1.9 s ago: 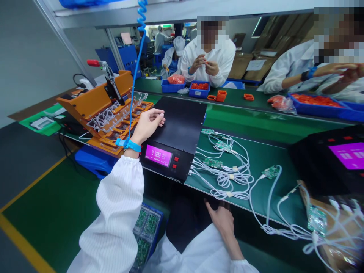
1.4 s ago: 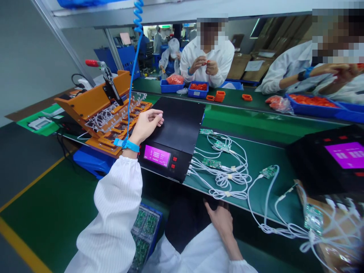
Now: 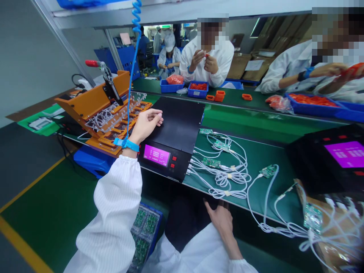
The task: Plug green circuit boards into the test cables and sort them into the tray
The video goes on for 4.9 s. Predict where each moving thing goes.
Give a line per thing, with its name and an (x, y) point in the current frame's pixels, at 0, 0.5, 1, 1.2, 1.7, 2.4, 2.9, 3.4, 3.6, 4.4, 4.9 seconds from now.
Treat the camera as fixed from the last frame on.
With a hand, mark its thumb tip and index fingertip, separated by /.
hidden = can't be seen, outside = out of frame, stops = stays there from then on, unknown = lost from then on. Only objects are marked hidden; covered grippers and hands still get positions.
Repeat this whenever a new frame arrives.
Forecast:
green circuit board: (211, 162) (211, 162) (221, 163) (226, 163) (238, 164) (258, 148) (241, 154) hidden hidden hidden hidden
white test cables: (225, 173) (225, 173) (225, 173) (225, 173) (232, 187) (240, 179) (241, 181) (245, 179) (244, 179) (237, 179) (231, 177)
left hand: (165, 114)/(163, 113) (163, 115)/(162, 113) (171, 112)/(170, 111) (222, 145)/(217, 138) (244, 166)/(241, 179) (238, 161)/(242, 170) (257, 166)/(252, 174) (251, 155)/(248, 167) (245, 149)/(244, 160) (230, 140)/(230, 151) (231, 141)/(224, 151)
right hand: (207, 199)/(219, 197) (213, 221)/(212, 213) (212, 160)/(209, 158) (218, 159)/(215, 159) (248, 174)/(239, 165) (267, 148)/(268, 150) (265, 140)/(265, 154) (252, 125)/(265, 140) (242, 122)/(257, 135) (223, 146)/(221, 143) (229, 145)/(227, 143)

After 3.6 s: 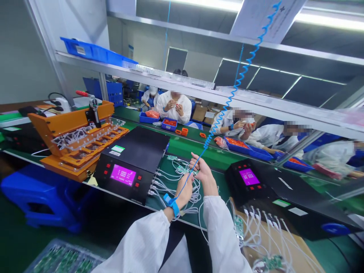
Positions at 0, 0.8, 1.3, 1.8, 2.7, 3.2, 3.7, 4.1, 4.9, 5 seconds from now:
green circuit board: (181, 170) (182, 171) (183, 172) (188, 172) (189, 164) (195, 155) (185, 155) (190, 154) (199, 151) (202, 150)
white test cables: (193, 196) (188, 196) (186, 196) (188, 197) (189, 196) (185, 195) (184, 197) (185, 195) stops
left hand: (191, 171)/(192, 180) (182, 164)/(184, 173) (184, 165)/(181, 173) (193, 169)/(187, 177) (190, 163)/(188, 170) (183, 165)/(182, 167) (174, 160)/(174, 161) (177, 160)/(178, 161) (193, 159)/(192, 161) (194, 159)/(195, 163)
right hand: (190, 152)/(199, 161) (182, 170)/(181, 168) (185, 169)/(184, 167) (192, 168)/(191, 168) (187, 156)/(191, 163) (195, 148)/(196, 150) (181, 154)/(183, 152) (183, 161)/(178, 159) (193, 148)/(194, 151) (194, 148)/(197, 152)

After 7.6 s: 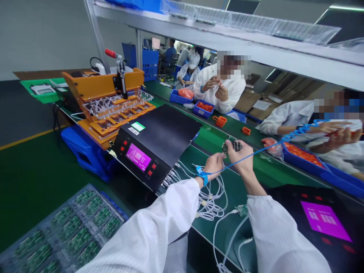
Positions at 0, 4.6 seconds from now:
left hand: (223, 154)/(227, 160) (243, 244)/(237, 247)
right hand: (226, 141)/(229, 147) outside

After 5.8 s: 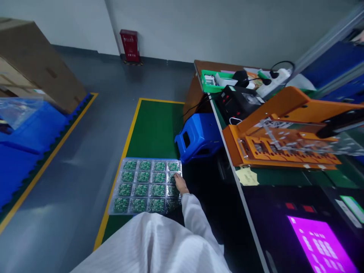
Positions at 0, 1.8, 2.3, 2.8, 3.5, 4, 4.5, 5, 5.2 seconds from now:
right hand: (171, 182)/(172, 177) (172, 169)/(174, 165) unknown

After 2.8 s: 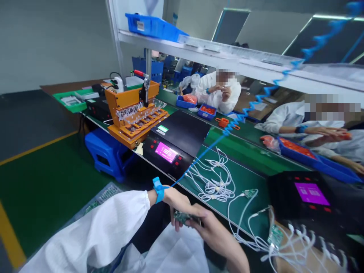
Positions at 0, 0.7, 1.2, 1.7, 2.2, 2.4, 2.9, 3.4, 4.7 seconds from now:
bunch of green circuit boards: (185, 218) (236, 169) (256, 167) (250, 149) (233, 141) (225, 138) (224, 134) (233, 136) (230, 135)
white test cables: (215, 182) (215, 182) (215, 182) (215, 182) (215, 182) (209, 189) (209, 188) (216, 186) (217, 185)
left hand: (208, 225)/(191, 221) (250, 164)/(246, 173) (271, 164)/(262, 170) (258, 149)/(252, 151) (238, 144)/(235, 142) (232, 143)/(228, 140) (230, 135)/(226, 133) (243, 137)/(235, 134) (240, 132)/(230, 134)
right hand: (188, 216)/(184, 215) (240, 168)/(242, 164) (258, 164)/(254, 163) (251, 144)/(248, 142) (240, 140)/(232, 140) (228, 148)/(229, 148) (226, 147)/(225, 146) (237, 144)/(233, 145) (235, 141)/(231, 144)

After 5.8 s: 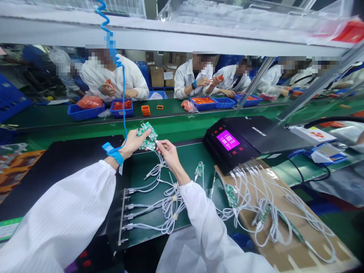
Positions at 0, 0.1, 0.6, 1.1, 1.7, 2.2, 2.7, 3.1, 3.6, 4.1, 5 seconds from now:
bunch of green circuit boards: (147, 136) (148, 137) (149, 136) (150, 137) (148, 138) (148, 138) (147, 137) (147, 138) (149, 140) (154, 142) (153, 139)
white test cables: (172, 197) (172, 197) (172, 196) (172, 196) (170, 197) (170, 198) (170, 198) (171, 201) (167, 198) (167, 198) (163, 201)
left hand: (155, 129)/(150, 138) (155, 129)/(150, 138) (156, 130)/(152, 136) (157, 131)/(151, 139) (155, 132)/(152, 139) (151, 132)/(149, 133) (149, 130)/(147, 132) (147, 132)/(145, 132) (149, 136)/(149, 135) (155, 141)/(156, 139) (156, 140)/(156, 139)
right hand: (156, 142)/(157, 144) (156, 142)/(157, 143) (158, 141)/(156, 141) (158, 141)/(156, 141) (156, 141)/(155, 141) (160, 141)/(160, 141) (163, 142)/(164, 142) (153, 152)/(152, 150) (156, 147)/(155, 145) (157, 144)/(155, 143) (160, 142)/(158, 141)

